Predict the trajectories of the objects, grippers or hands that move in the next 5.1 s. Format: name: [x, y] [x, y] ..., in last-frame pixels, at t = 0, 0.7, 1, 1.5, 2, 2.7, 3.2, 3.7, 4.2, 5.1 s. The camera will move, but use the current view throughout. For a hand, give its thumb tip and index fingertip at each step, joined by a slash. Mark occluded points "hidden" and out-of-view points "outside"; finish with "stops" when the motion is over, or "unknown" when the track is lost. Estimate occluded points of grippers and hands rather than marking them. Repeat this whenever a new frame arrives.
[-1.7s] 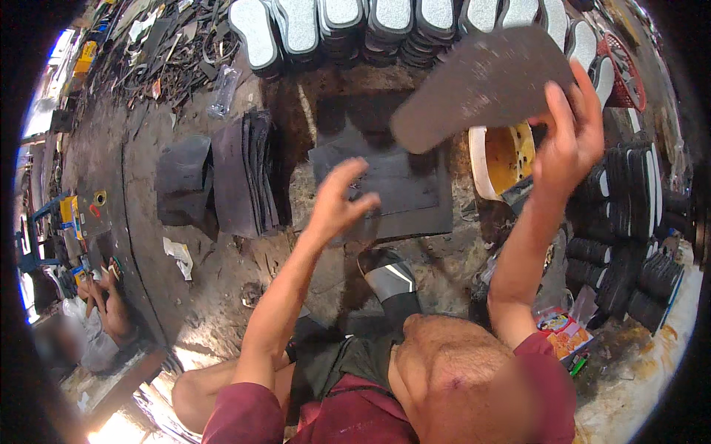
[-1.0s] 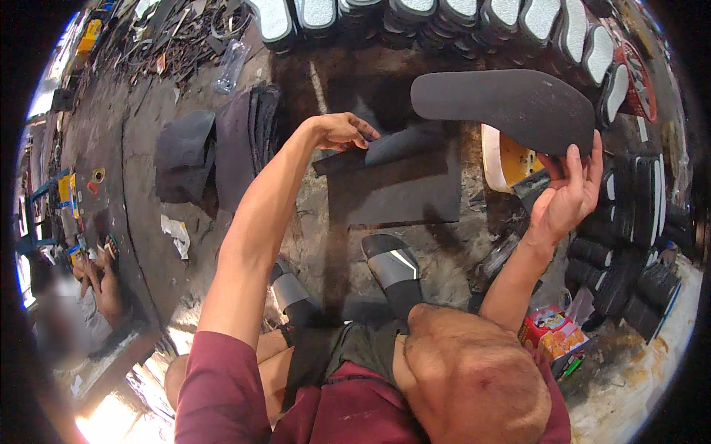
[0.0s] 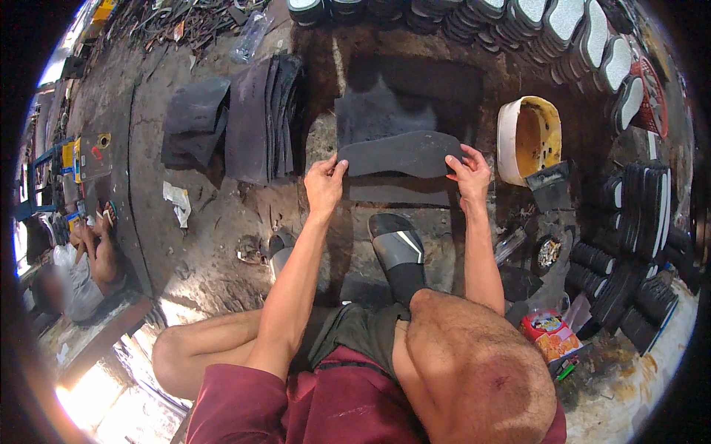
dark shoe sole: [402, 154] [404, 155] [404, 155] [411, 153] [407, 154] [403, 139] [398, 123] [399, 132] stops
black rubber sheet: [389, 124] [389, 124] [389, 124] [389, 124] [405, 129] [409, 101] [399, 129] [402, 157] stops
dark shoe sole: hidden hidden hidden hidden hidden hidden hidden hidden outside [425, 23]
left hand: [348, 162]/[335, 155] [348, 159]/[337, 150] [350, 159]/[337, 150] [386, 175]/[394, 155] [365, 174]/[373, 152] [391, 164]/[397, 151] [351, 130]/[373, 128] [397, 11]/outside outside [314, 38]/[328, 30]
right hand: [446, 158]/[460, 145] [450, 159]/[462, 148] [451, 158]/[463, 147] [447, 158]/[462, 149] [488, 160]/[499, 140] [443, 157]/[457, 119] [450, 176]/[459, 141] [444, 33]/[446, 11] outside [508, 4]/outside

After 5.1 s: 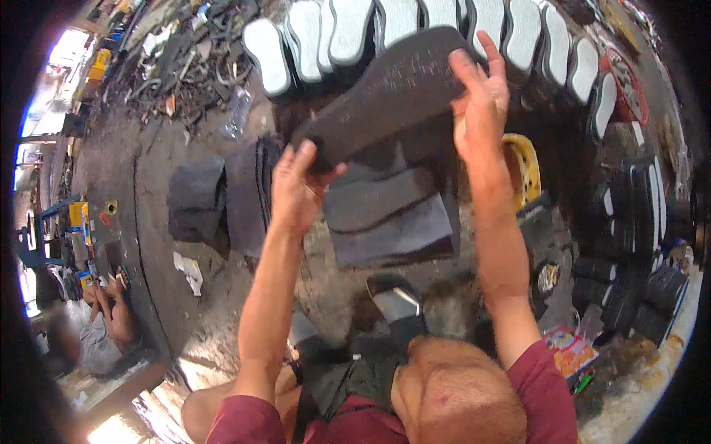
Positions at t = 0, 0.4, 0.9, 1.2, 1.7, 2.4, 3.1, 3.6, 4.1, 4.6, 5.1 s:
dark shoe sole: [380, 200] [370, 196] [374, 199] [376, 196] [376, 196] [376, 196] [394, 216] hidden hidden hidden hidden
black rubber sheet: [389, 222] [393, 217] [394, 219] [385, 209] [385, 209] [385, 209] [394, 220] [412, 193] [272, 170] [194, 183] [194, 183]
dark shoe sole: [383, 98] [472, 183] [443, 176] [400, 216] [391, 229] [397, 228] hidden hidden hidden hidden hidden
left hand: [287, 129]/[300, 116] [370, 244]/[372, 232] [367, 207]/[370, 206] [344, 232]/[340, 226] [342, 247]/[333, 242] [378, 255]/[378, 238] [367, 237]/[378, 221] [371, 247]/[374, 223] [282, 248]/[263, 220] [238, 224]/[237, 228] [233, 213]/[230, 207]
right hand: [457, 59]/[465, 37] [537, 175]/[552, 157] [506, 170]/[521, 151] [447, 198]/[457, 180] [432, 217]/[443, 197] [432, 216]/[445, 201] [460, 214]/[479, 189] [433, 209]/[443, 176] [426, 193]/[439, 164] [427, 208]/[436, 188] [399, 218]/[403, 193]

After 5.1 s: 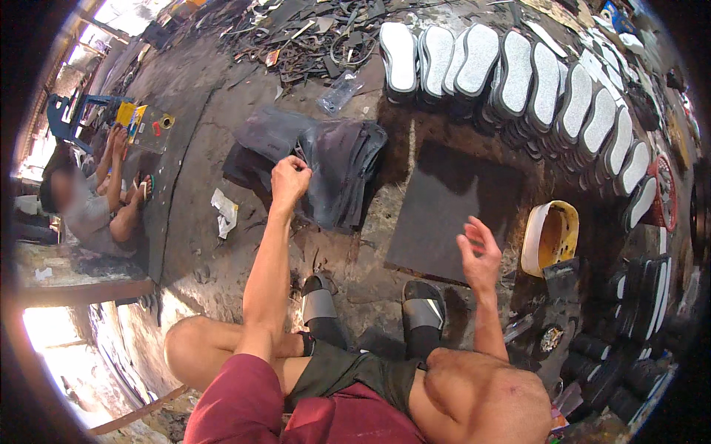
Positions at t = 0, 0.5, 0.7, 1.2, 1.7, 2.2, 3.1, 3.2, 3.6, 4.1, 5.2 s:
black rubber sheet: [331, 169] [330, 166] [340, 142] [449, 206] [451, 218] [451, 218] [451, 218] [451, 218] [451, 218] [448, 206] [445, 206]
dark shoe sole: hidden hidden hidden hidden hidden hidden [429, 86] [463, 135] [563, 235] [567, 215] [446, 235]
dark shoe sole: [477, 59] [477, 59] [477, 59] [477, 59] [478, 50] [464, 44] [472, 64] [474, 68] [479, 83] stops
left hand: [305, 175]/[302, 169] [318, 167]/[315, 167] [337, 146]/[331, 142] [401, 110]/[395, 82] [473, 93]/[446, 45] [463, 57]/[448, 59] [372, 118]/[431, 108] [391, 161]/[445, 160] [449, 246]/[459, 219] [442, 201]/[445, 198] [402, 227]/[391, 219]
right hand: [460, 236]/[470, 218] [408, 247]/[410, 224] [386, 215]/[392, 180] [497, 211]/[508, 192] [508, 130]/[518, 107] [463, 116]/[465, 97] [520, 104]/[516, 85] [545, 132]/[556, 110] [604, 241]/[619, 228] [605, 252]/[619, 247] [482, 248]/[494, 239]

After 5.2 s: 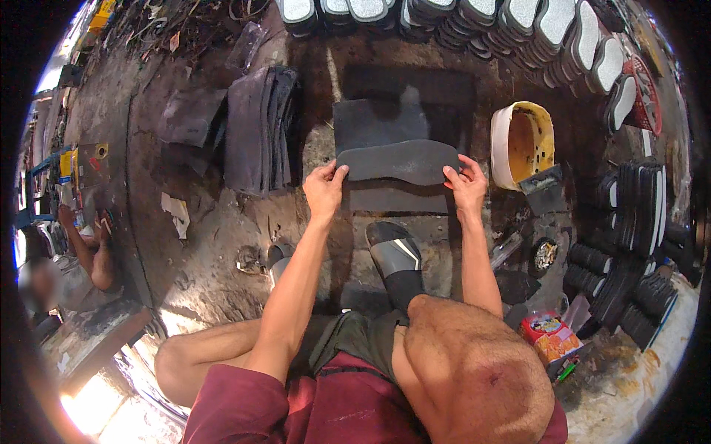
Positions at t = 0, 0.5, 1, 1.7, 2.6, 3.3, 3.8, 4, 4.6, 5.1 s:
black rubber sheet: [389, 131] [389, 131] [392, 172] [373, 107] [392, 160] [392, 160] [398, 141] [404, 155] [396, 150] [396, 150]
dark shoe sole: [400, 162] [402, 160] [407, 156] hidden [387, 133] [387, 133] [394, 126] stops
dark shoe sole: outside outside outside outside outside [502, 127] [494, 124] [482, 127] [399, 168] [398, 168]
left hand: [346, 167]/[334, 161] [371, 174]/[371, 154] [361, 178]/[375, 162] [365, 156]/[375, 147] outside [407, 200]/[404, 174] [372, 143]/[374, 142] [374, 130]/[373, 137] [344, 177]/[331, 173] [345, 179]/[334, 174]
right hand: [444, 168]/[457, 155] [441, 166]/[455, 153] [465, 159]/[480, 121] [413, 193]/[418, 150] [456, 152]/[472, 130] [568, 148]/[586, 137] [566, 147]/[583, 136] [551, 144]/[568, 131] [444, 159]/[457, 141] [444, 161]/[454, 144]

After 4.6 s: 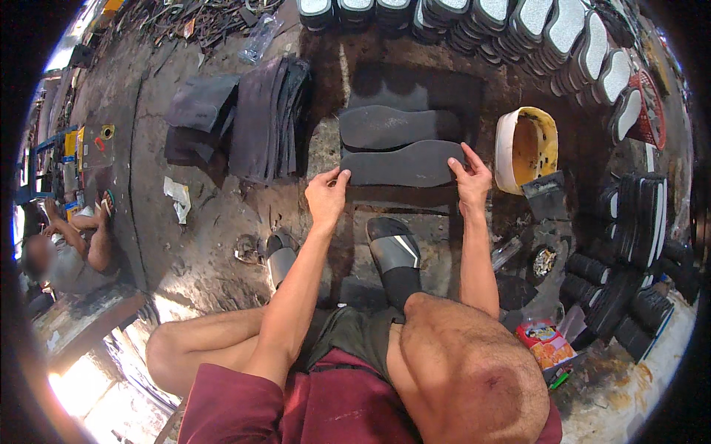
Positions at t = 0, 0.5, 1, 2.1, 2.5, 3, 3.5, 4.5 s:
black rubber sheet: [401, 149] [401, 149] [401, 149] [422, 136] [409, 130] [203, 91] stops
left hand: [348, 171]/[336, 166] [350, 173]/[339, 167] [387, 188]/[397, 171] [382, 161]/[389, 151] [380, 204]/[375, 164] [225, 151]/[219, 157] [238, 159]/[231, 161] [444, 33]/outside
right hand: [449, 160]/[463, 143] [449, 162]/[459, 146] [448, 160]/[459, 146] [451, 140]/[475, 107] [438, 127]/[460, 103] [443, 142]/[455, 124] [438, 159]/[444, 143] [483, 103]/[496, 82]

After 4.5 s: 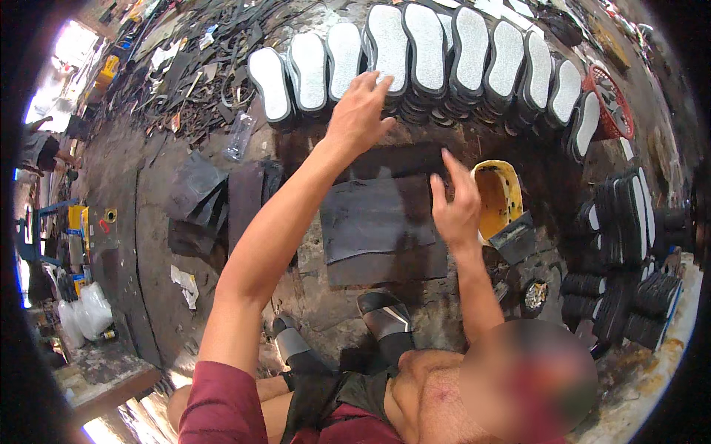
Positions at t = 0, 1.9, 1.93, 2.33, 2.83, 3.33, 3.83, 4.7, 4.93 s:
black rubber sheet: [378, 219] [378, 219] [378, 219] [375, 211] [360, 236] [360, 236] [360, 236] [372, 229] [390, 251]
dark shoe sole: hidden [397, 184] [413, 185] [498, 194] [424, 193] [380, 230] [380, 232] [395, 224] [393, 223]
left hand: [390, 117]/[389, 79] [319, 213]/[319, 200] [340, 221]/[338, 207] [366, 210]/[369, 205] [334, 189]/[351, 197] [331, 244]/[323, 239] [331, 245]/[320, 237] [372, 246]/[370, 223] [342, 218]/[367, 223]
right hand: [437, 175]/[446, 150] [450, 155]/[460, 137] [462, 161]/[476, 140] [551, 205]/[570, 194] [476, 187]/[488, 171] [422, 223]/[433, 208] [422, 225]/[433, 211] [440, 227]/[460, 216] [424, 240]/[446, 201]

